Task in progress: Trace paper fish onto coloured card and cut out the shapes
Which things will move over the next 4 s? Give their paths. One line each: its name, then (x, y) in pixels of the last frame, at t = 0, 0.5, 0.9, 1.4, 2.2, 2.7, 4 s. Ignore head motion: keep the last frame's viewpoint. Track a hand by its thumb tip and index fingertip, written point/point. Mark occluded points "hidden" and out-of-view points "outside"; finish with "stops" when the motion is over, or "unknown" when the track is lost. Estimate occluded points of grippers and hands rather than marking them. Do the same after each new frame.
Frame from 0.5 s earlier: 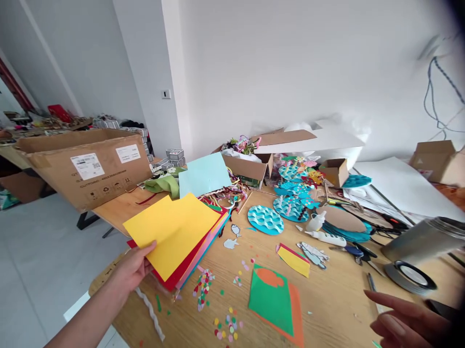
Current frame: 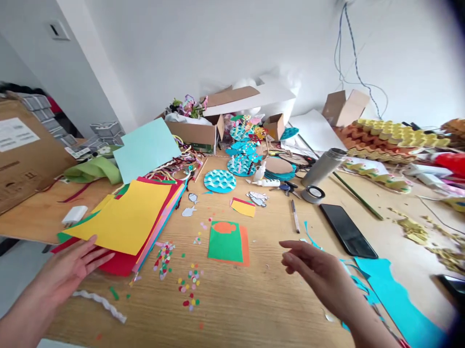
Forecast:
green card with fish-shaped hole: (225, 244) (225, 244) (225, 242) (223, 241) (257, 232) (289, 264) (293, 272)
right hand: (285, 252)/(278, 246) (257, 249)/(251, 246) (241, 247)/(238, 236) (235, 244)/(236, 234) (275, 235)/(282, 220) (307, 270)/(312, 251) (316, 279)/(314, 258)

